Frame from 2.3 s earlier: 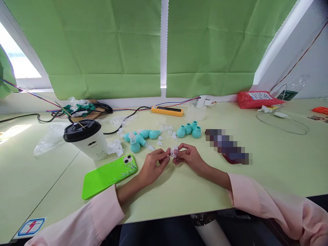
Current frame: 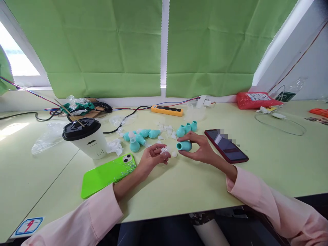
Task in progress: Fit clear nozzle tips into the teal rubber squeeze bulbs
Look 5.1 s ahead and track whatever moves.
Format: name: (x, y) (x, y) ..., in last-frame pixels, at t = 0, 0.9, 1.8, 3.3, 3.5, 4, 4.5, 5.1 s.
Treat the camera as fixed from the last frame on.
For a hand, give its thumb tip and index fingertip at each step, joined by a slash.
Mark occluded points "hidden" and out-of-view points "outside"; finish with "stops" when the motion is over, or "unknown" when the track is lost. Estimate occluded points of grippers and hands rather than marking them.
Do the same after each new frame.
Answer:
teal rubber squeeze bulb: (185, 146) (184, 154) (183, 155) (187, 147) (187, 148) (187, 149) (189, 149) (187, 152)
clear plastic nozzle base: (166, 150) (169, 155) (170, 156) (173, 149) stops
small translucent nozzle tip: (159, 142) (159, 142) (159, 142) hidden hidden hidden (163, 146) (164, 148)
left hand: (169, 154)/(168, 147) (171, 157)/(170, 156) (172, 162)/(172, 155) (157, 151)/(165, 144) (155, 149)/(159, 147) (154, 149)/(156, 150) (164, 144)/(165, 143) (165, 149)/(166, 146)
right hand: (181, 151)/(179, 143) (176, 161)/(176, 152) (175, 164)/(176, 155) (178, 154)/(178, 147) (178, 156)/(177, 149) (178, 155)/(177, 149) (178, 152)/(181, 148) (177, 155)/(180, 149)

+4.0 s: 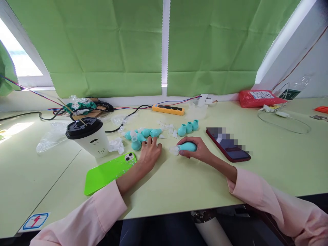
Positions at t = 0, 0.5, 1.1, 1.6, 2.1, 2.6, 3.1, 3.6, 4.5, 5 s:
teal rubber squeeze bulb: (188, 147) (190, 147) (189, 149) (187, 152) (188, 150) (187, 151) (196, 136) (190, 137) (191, 134) (191, 134)
clear plastic nozzle base: (175, 149) (175, 146) (174, 148) (173, 148) (173, 150) (173, 150) (187, 128) (196, 129) (195, 127) (193, 126)
small translucent nozzle tip: hidden (165, 144) (166, 147) (166, 146) (166, 150) (166, 149) (182, 124) (200, 126) (197, 124) (195, 122)
left hand: (155, 147)/(158, 149) (166, 143)/(166, 142) (167, 147)/(168, 145) (166, 147)/(167, 146) (168, 150)/(169, 148) (170, 151)/(171, 149) (159, 144)/(163, 140) (153, 150)/(157, 152) (156, 149)/(161, 150) (159, 151)/(160, 154)
right hand: (179, 153)/(179, 148) (179, 151)/(183, 147) (179, 153)/(182, 147) (178, 155)/(179, 148) (176, 155)/(177, 150) (175, 156)/(175, 151) (187, 134)/(188, 131) (193, 131)/(194, 125) (185, 140)/(181, 133) (171, 134)/(166, 134)

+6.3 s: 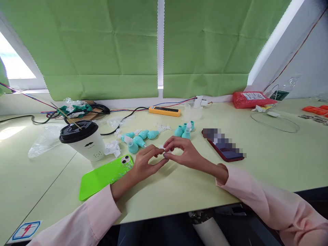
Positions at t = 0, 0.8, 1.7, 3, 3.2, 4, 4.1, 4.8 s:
clear plastic nozzle base: (166, 150) (171, 154) stops
left hand: (166, 159)/(166, 153) (164, 153)/(165, 157) stops
right hand: (166, 155)/(165, 153) (171, 161)/(171, 155) (173, 159)/(168, 149) stops

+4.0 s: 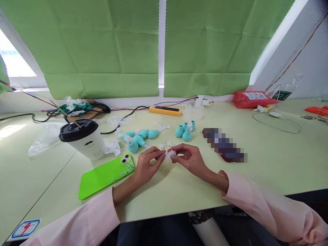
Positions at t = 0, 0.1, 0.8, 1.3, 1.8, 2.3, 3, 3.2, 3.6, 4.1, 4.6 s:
left hand: (165, 156)/(170, 154) (165, 155)/(170, 154) (165, 155)/(169, 156) (166, 156)/(169, 152) (166, 157)/(171, 155) (169, 161)/(169, 154) (168, 160)/(169, 151) (167, 161)/(168, 152) (166, 163)/(166, 157) (167, 161)/(171, 153) (168, 156)/(168, 153)

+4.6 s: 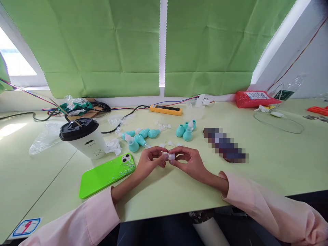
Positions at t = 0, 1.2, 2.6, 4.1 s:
teal rubber squeeze bulb: (180, 131) hidden (178, 145) (181, 159)
clear plastic nozzle base: (170, 156) (163, 154) (162, 151) (168, 160)
left hand: (169, 156)/(169, 152) (169, 155)/(165, 152) (166, 155)/(166, 149) (170, 165)/(171, 160)
right hand: (170, 161)/(169, 155) (177, 137)/(170, 132) (182, 150)/(180, 139) (174, 167)/(171, 157)

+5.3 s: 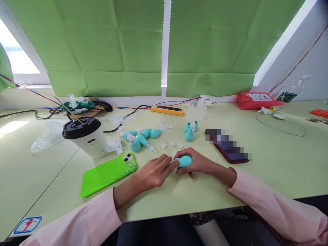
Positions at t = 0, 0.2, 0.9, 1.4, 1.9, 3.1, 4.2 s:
teal rubber squeeze bulb: (184, 161) (184, 163) (189, 151) (187, 157) (184, 160) (185, 159) (182, 168)
clear plastic nozzle base: (173, 161) (175, 158) (181, 144) (175, 150) (172, 154) stops
small translucent nozzle tip: (164, 146) (164, 146) hidden hidden (163, 155) (164, 150) (166, 152)
left hand: (171, 169)/(180, 163) (173, 174)/(180, 167) (165, 153)/(169, 140) (166, 149)/(167, 144) (167, 156)/(166, 154) (166, 148)/(163, 151) (164, 146)/(169, 147)
right hand: (178, 176)/(175, 166) (179, 178)/(175, 166) (183, 150)/(182, 151) (178, 157)/(179, 157) (175, 162)/(176, 161) (175, 161)/(175, 161) (171, 155)/(171, 164)

